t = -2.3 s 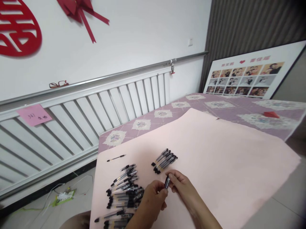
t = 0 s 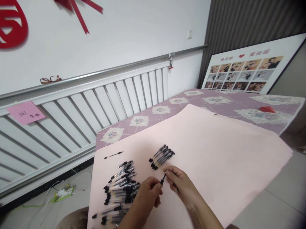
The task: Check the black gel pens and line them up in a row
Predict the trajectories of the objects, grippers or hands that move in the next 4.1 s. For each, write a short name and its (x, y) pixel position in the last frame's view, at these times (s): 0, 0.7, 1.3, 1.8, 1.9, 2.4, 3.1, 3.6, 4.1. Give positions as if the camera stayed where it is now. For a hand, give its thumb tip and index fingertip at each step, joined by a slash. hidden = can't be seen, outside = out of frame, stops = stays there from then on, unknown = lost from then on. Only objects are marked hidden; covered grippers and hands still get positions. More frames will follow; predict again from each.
black gel pen: (157, 193) (158, 194) (157, 197) (156, 203) (157, 204) (165, 210) (160, 203) (157, 201) (156, 200)
left hand: (162, 184)/(161, 187) (163, 182)/(164, 188) (164, 182)/(163, 186) (162, 180)/(162, 181) (164, 183)/(164, 185) (173, 192)/(171, 194) (164, 178)/(162, 180) (160, 176)/(159, 177) (162, 177)/(159, 177)
right hand: (166, 169)/(164, 171) (167, 170)/(165, 170) (165, 171)/(164, 173) (165, 169)/(165, 171) (169, 166)/(169, 169) (173, 163)/(172, 168) (166, 167)/(167, 172) (160, 176)/(160, 177) (166, 168)/(164, 164)

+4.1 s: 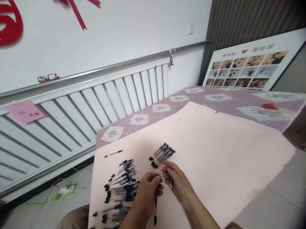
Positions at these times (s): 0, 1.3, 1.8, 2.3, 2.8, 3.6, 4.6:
black gel pen: (156, 198) (153, 197) (138, 195) (87, 167) (103, 151) hidden (113, 162)
black gel pen: (114, 153) (114, 153) (114, 153) (111, 152) (113, 160) hidden (116, 169)
clear and black pen cap: (171, 182) hidden (145, 183) (93, 154) (108, 147) hidden (120, 158)
left hand: (162, 176)/(160, 176) (164, 179)/(161, 179) (149, 181)/(147, 181) (95, 151)/(96, 153) (110, 147)/(110, 147) (121, 156)/(122, 155) (149, 159)/(151, 158)
right hand: (166, 167)/(164, 163) (158, 177)/(155, 162) (152, 171)/(150, 161) (118, 149)/(116, 147) (121, 156)/(119, 157) (139, 168)/(136, 167) (185, 160)/(184, 161)

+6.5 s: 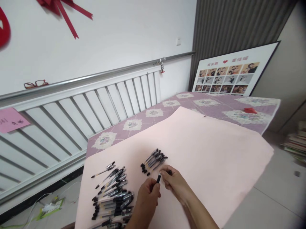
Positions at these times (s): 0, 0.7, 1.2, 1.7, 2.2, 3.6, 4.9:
black gel pen: (155, 189) (155, 191) (156, 194) (156, 194) (156, 195) (155, 199) (156, 195)
clear and black pen cap: (169, 172) (170, 173) (170, 173) (169, 174) (169, 174) (170, 173) (159, 171)
left hand: (159, 183)/(159, 188) (160, 181)/(161, 184) (161, 180)/(162, 186) (161, 181)/(162, 185) (160, 182)/(162, 186) (159, 179)/(159, 175) (159, 171)/(160, 171)
right hand: (160, 169)/(163, 174) (161, 170)/(158, 171) (161, 171)/(158, 172) (159, 171)/(160, 174) (159, 173)/(162, 177) (160, 172)/(160, 174) (157, 171)/(152, 169)

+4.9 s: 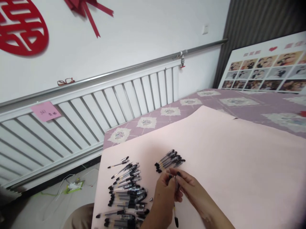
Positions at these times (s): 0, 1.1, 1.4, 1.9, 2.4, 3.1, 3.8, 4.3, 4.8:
black gel pen: (175, 200) (121, 157) (122, 161) (120, 157) (120, 158) (122, 161) stops
black gel pen: (175, 165) (175, 165) (175, 165) (175, 165) (175, 165) (174, 167) (177, 180) (175, 192) (174, 192)
clear and black pen cap: (178, 176) (127, 153) (128, 156) (127, 154) (127, 154) (129, 156) stops
clear and black pen cap: (181, 162) (181, 162) (181, 162) (181, 162) (181, 162) (181, 162) (183, 169) (194, 167) (189, 175)
left hand: (177, 175)/(178, 175) (129, 152)/(128, 151) (128, 156)/(128, 158) (127, 156)/(129, 155) (124, 160)/(129, 152) (169, 168)/(171, 167) (177, 181)/(179, 179) (182, 185)/(180, 189) (182, 184)/(178, 185)
right hand: (175, 175)/(169, 171) (172, 170)/(169, 169) (172, 171)/(168, 169) (172, 171)/(168, 170) (173, 170)/(168, 170) (195, 163)/(194, 163) (189, 165)/(186, 166) (194, 164)/(190, 165) (180, 171)/(184, 178)

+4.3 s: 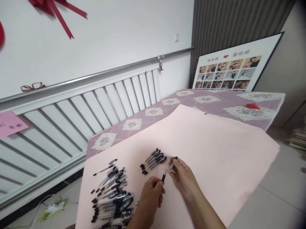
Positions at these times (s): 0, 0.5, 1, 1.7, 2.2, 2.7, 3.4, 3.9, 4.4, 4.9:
black gel pen: (159, 188) (157, 189) (155, 189) (154, 190) (155, 195) (153, 197) (153, 198) stops
clear and black pen cap: (174, 161) (169, 169) (168, 169) (168, 171) (169, 171) (167, 172) (170, 172) (173, 169) (166, 175) (166, 167)
left hand: (164, 180)/(163, 185) (163, 180)/(161, 181) (162, 177)/(161, 183) (160, 178)/(160, 182) (159, 176)/(162, 182) (159, 177)/(162, 179) (159, 178)/(161, 180) (158, 177)/(157, 182) (156, 174)/(155, 176) (156, 175)/(154, 177)
right hand: (172, 159)/(170, 160) (160, 168)/(165, 173) (160, 167)/(161, 170) (160, 169)/(158, 172) (160, 170)/(160, 175) (158, 171)/(161, 174) (159, 172)/(159, 174) (163, 166)/(163, 167) (156, 176)/(157, 177) (162, 167)/(161, 162)

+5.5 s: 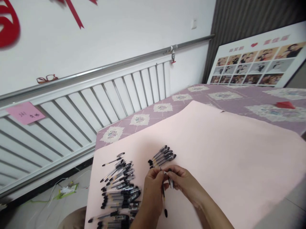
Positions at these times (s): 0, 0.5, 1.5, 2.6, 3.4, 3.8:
black gel pen: (164, 193) (158, 186) (120, 157) (120, 160) stops
clear and black pen cap: (170, 181) (165, 174) (128, 154) (127, 156) stops
left hand: (165, 170)/(163, 171) (162, 173)/(163, 172) (127, 154)/(129, 154) (127, 159)/(129, 156) (164, 163)/(164, 161) (163, 164)/(164, 162)
right hand: (167, 170)/(165, 170) (168, 170)/(167, 169) (159, 174)/(159, 173) (167, 166)/(166, 166) (185, 156)/(185, 158) (184, 156)/(184, 159)

